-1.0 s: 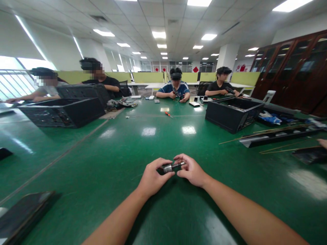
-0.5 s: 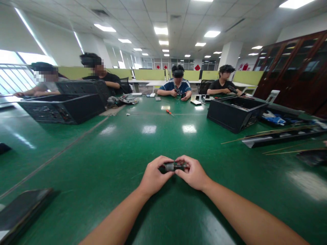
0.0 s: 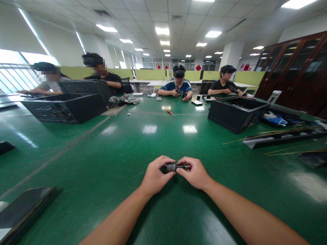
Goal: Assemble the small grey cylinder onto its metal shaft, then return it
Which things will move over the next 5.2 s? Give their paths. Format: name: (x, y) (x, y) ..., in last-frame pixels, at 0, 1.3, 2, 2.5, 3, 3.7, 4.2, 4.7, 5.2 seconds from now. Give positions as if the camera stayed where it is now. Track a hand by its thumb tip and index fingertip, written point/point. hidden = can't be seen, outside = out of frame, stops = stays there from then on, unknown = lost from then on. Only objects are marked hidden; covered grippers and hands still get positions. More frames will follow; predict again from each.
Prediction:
small grey cylinder with metal shaft: (171, 167) (171, 167) (170, 165) (169, 165) (169, 164) (168, 163) (166, 163) stops
left hand: (175, 171)/(175, 164) (175, 171)/(174, 163) (173, 170)/(174, 162) (173, 169)/(174, 161) (173, 169)/(173, 161) (172, 167)/(172, 160) (171, 167)/(172, 159) stops
right hand: (178, 170)/(177, 167) (179, 170)/(180, 167) (179, 167)/(178, 167) (180, 168)/(180, 165) (180, 167)/(180, 165) (181, 166)/(180, 165) (181, 165)/(181, 164) stops

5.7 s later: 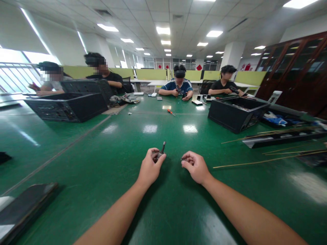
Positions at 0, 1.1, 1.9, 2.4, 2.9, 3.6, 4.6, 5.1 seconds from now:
small grey cylinder with metal shaft: (159, 157) (80, 203) (80, 203) (80, 203) (134, 178) (171, 161) stops
right hand: (182, 163)/(182, 161) (188, 152)/(186, 163) (182, 162)/(175, 166) (183, 162)/(176, 165) (182, 163)/(176, 166) (179, 172)/(176, 156) (177, 162)/(176, 161) (177, 163)/(177, 161)

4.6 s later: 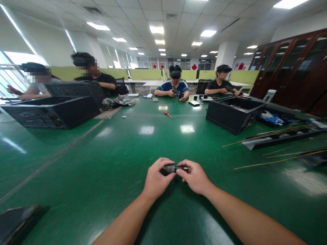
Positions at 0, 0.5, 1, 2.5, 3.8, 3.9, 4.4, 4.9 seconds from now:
right hand: (177, 171)/(176, 169) (178, 172)/(177, 169) (179, 171)/(178, 168) (181, 167)/(181, 165) (183, 162)/(182, 165) (183, 162)/(182, 165) (184, 160)/(184, 167) (189, 154)/(188, 168)

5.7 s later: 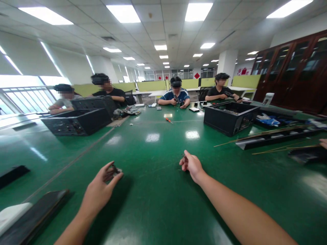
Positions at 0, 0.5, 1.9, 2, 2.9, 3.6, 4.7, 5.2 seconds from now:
small grey cylinder with metal shaft: (113, 173) (74, 211) (81, 209) (81, 209) (96, 190) (167, 161) stops
left hand: (122, 173)/(115, 163) (83, 205)/(69, 193) unknown
right hand: (185, 150)/(184, 161) (185, 151)/(184, 162) (178, 158)/(173, 162) (177, 158)/(173, 163) (176, 159)/(172, 163) (179, 173)/(174, 160) (175, 167)/(175, 166) (175, 167)/(176, 166)

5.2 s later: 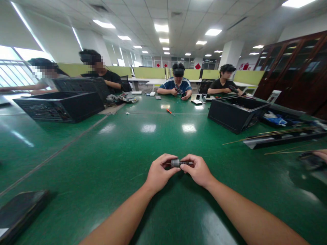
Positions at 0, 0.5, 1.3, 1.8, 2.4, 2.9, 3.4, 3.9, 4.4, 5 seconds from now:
small grey cylinder with metal shaft: (175, 163) (175, 163) (175, 163) (175, 163) (175, 163) (174, 162) (173, 160) (172, 160) stops
left hand: (179, 169)/(178, 160) (179, 168)/(177, 160) (179, 169)/(178, 160) (179, 168)/(178, 160) (179, 168)/(177, 159) (179, 168)/(177, 158) (178, 166)/(175, 157) (177, 165)/(174, 156) stops
right hand: (181, 166)/(182, 165) (181, 166)/(182, 164) (182, 165)/(183, 164) (182, 166)/(183, 164) (183, 164)/(184, 164) (183, 162)/(184, 164) (184, 160)/(185, 162) (185, 161)/(186, 160) stops

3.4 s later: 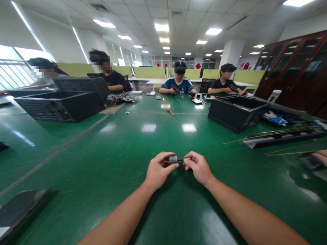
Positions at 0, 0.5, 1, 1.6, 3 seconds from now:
left hand: (178, 165)/(175, 156) (177, 164)/(174, 155) (176, 164)/(173, 154) (176, 163)/(172, 154) (174, 160)/(166, 156)
right hand: (184, 159)/(185, 161) (185, 160)/(186, 160) (186, 159)/(186, 159) (186, 159)/(187, 159) (196, 150)/(196, 158)

